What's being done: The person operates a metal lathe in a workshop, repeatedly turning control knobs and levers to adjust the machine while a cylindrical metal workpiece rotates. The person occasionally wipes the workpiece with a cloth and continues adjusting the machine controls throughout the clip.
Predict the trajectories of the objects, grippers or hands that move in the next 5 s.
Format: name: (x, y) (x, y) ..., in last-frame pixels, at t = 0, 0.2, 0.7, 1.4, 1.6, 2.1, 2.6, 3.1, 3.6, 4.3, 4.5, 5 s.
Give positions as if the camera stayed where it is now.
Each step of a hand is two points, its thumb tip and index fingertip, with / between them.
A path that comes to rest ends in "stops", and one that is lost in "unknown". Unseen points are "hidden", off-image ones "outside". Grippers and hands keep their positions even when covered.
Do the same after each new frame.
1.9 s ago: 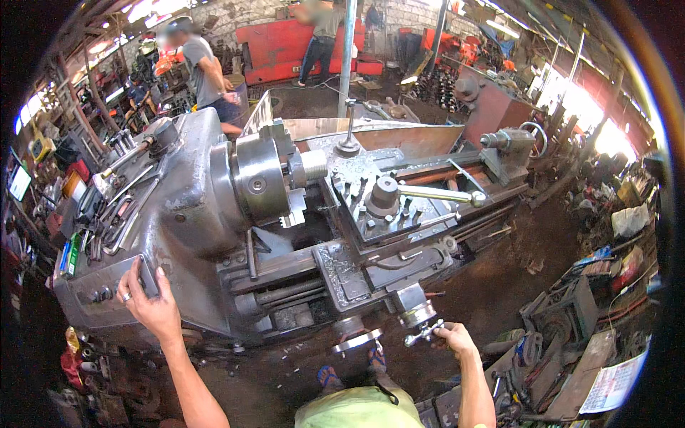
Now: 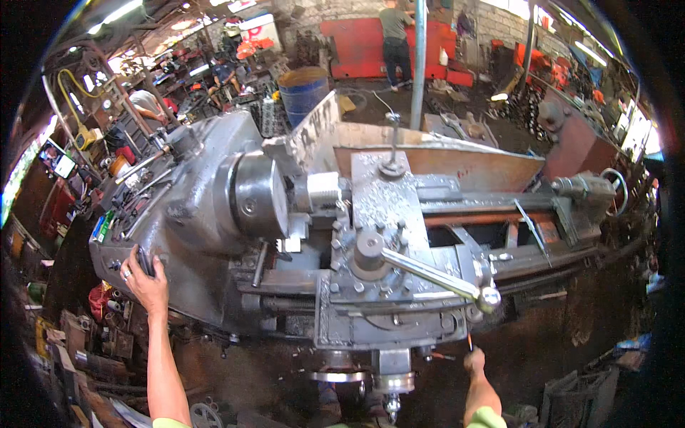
chrome cross-slide ball crank: (393, 402) (393, 402) (420, 394) (414, 395) (405, 396) (406, 397) (405, 394) (403, 395) (400, 396) (395, 398) stops
left hand: (152, 254)/(133, 242) (153, 255)/(133, 243) (156, 260)/(140, 248) (155, 261)/(141, 249) stops
right hand: (471, 345)/(473, 343) (465, 358)/(476, 351) (427, 402)/(433, 396) (400, 395)/(401, 400) (396, 398)/(385, 400) (419, 405)/(434, 393) (399, 393)/(420, 385) (397, 392)/(418, 384) (393, 394)/(415, 384) (391, 396)/(411, 386) stops

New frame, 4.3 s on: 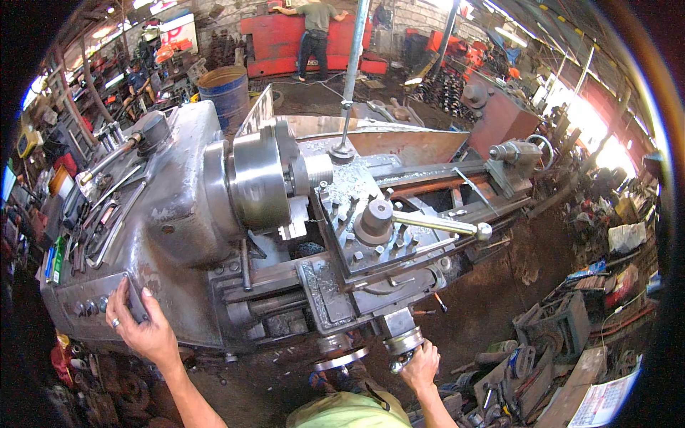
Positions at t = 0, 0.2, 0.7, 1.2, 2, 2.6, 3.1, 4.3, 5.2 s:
chrome cross-slide ball crank: (407, 358) (407, 358) (407, 360) (402, 362) (404, 361) (391, 362) stops
large steel carriage handwheel: (340, 360) (340, 360) (340, 360) (340, 360) (340, 360) (357, 356) (342, 364) (350, 373) (350, 373)
small chrome compound-slide crank: hidden hidden hidden hidden hidden (452, 225) (442, 223) (446, 224) (435, 230)
left hand: (139, 293)/(123, 282) (140, 293)/(123, 281) (140, 294)/(124, 282) (138, 293)/(121, 282) (139, 295)/(122, 281) (352, 366)/(341, 357) (359, 394)/(345, 389) (344, 402)/(330, 398) (345, 405)/(331, 402)
right hand: (403, 358)/(416, 343) (403, 359)/(416, 343) (402, 359)/(416, 343) (396, 362)/(412, 346) (408, 356)/(384, 362) (452, 304)/(444, 312) (438, 209)/(428, 213) (439, 208)/(427, 204) (429, 228)/(428, 228)

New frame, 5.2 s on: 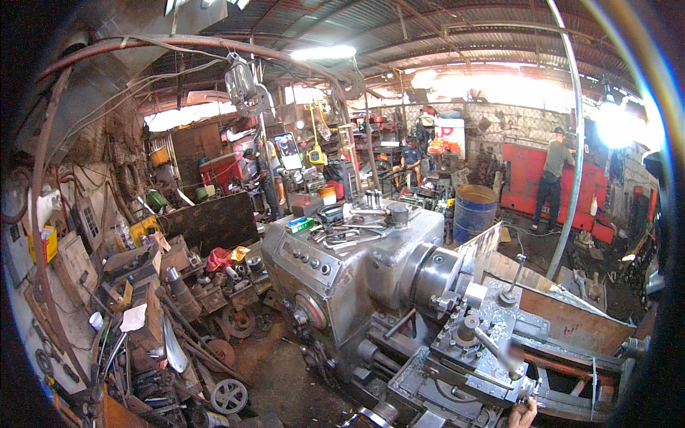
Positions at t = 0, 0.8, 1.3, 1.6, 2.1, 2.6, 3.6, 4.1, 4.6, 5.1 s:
large steel carriage handwheel: (371, 418) (371, 418) (371, 418) (371, 418) (379, 421) (396, 421) (371, 418) (385, 421) stops
right hand: (529, 396)/(529, 395) (544, 372)/(538, 373) (538, 372)/(538, 372) (536, 376)/(538, 375) (539, 374)/(537, 378) (526, 424)/(521, 427) (464, 389)/(459, 392) outside outside outside

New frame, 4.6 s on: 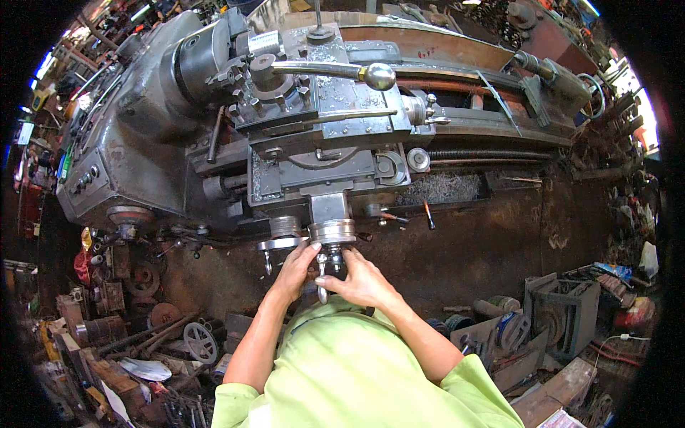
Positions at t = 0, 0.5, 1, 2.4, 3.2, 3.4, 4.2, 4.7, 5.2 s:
orange lever with black grip: (428, 215) (428, 215) (428, 215) (429, 218) (434, 184) (436, 180) (437, 180) (441, 186) hidden
left hand: (316, 245)/(323, 242) (324, 244)/(330, 238) (326, 242)/(328, 236) (289, 305)/(282, 303) (281, 329)/(275, 330) (276, 321)/(269, 324) (280, 325)/(272, 329) (215, 276)/(208, 272) (104, 165)/(90, 157)
right hand: (321, 282)/(343, 252) (318, 274)/(339, 255) (323, 276)/(337, 259) (421, 231)/(437, 226) (429, 182)/(436, 188) (431, 177)/(442, 179) (434, 179)/(441, 182) (432, 213)/(444, 208) (356, 264)/(367, 257)

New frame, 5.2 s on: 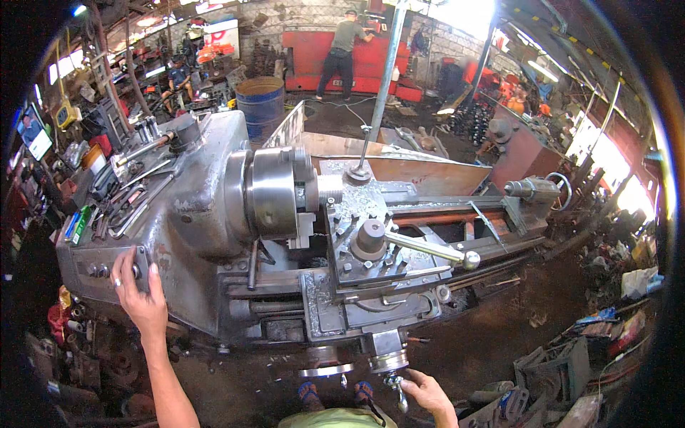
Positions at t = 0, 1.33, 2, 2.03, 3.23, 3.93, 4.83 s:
left hand: (150, 267)/(132, 249) (150, 264)/(142, 251) (147, 266)/(141, 254) (147, 266)/(141, 254) (145, 264)/(139, 253) (143, 261)/(137, 251) (135, 251)/(118, 238)
right hand: (401, 381)/(403, 373) (392, 386)/(400, 377) (392, 389)/(400, 380) (392, 389)/(400, 380) (388, 390)/(394, 400) (398, 382)/(404, 384) (444, 310)/(445, 308)

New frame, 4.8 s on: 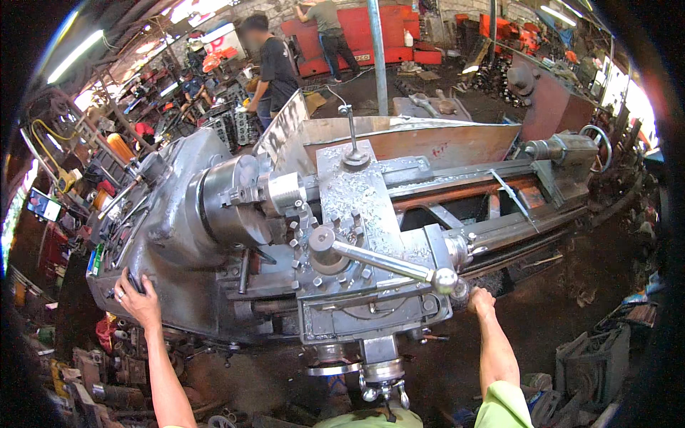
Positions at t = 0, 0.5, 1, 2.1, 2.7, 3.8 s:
orange lever with black grip: (474, 294) (465, 325) stops
left hand: (139, 276)/(123, 268) (139, 278)/(120, 269) (139, 277)/(121, 268) (141, 279)/(122, 269) (145, 279)/(126, 268) (151, 286)/(137, 275)
right hand: (471, 300)/(474, 297) (482, 287)/(488, 285) (480, 250)/(482, 251) (475, 236)/(467, 241) (474, 309)/(475, 305) (399, 399)/(402, 395)

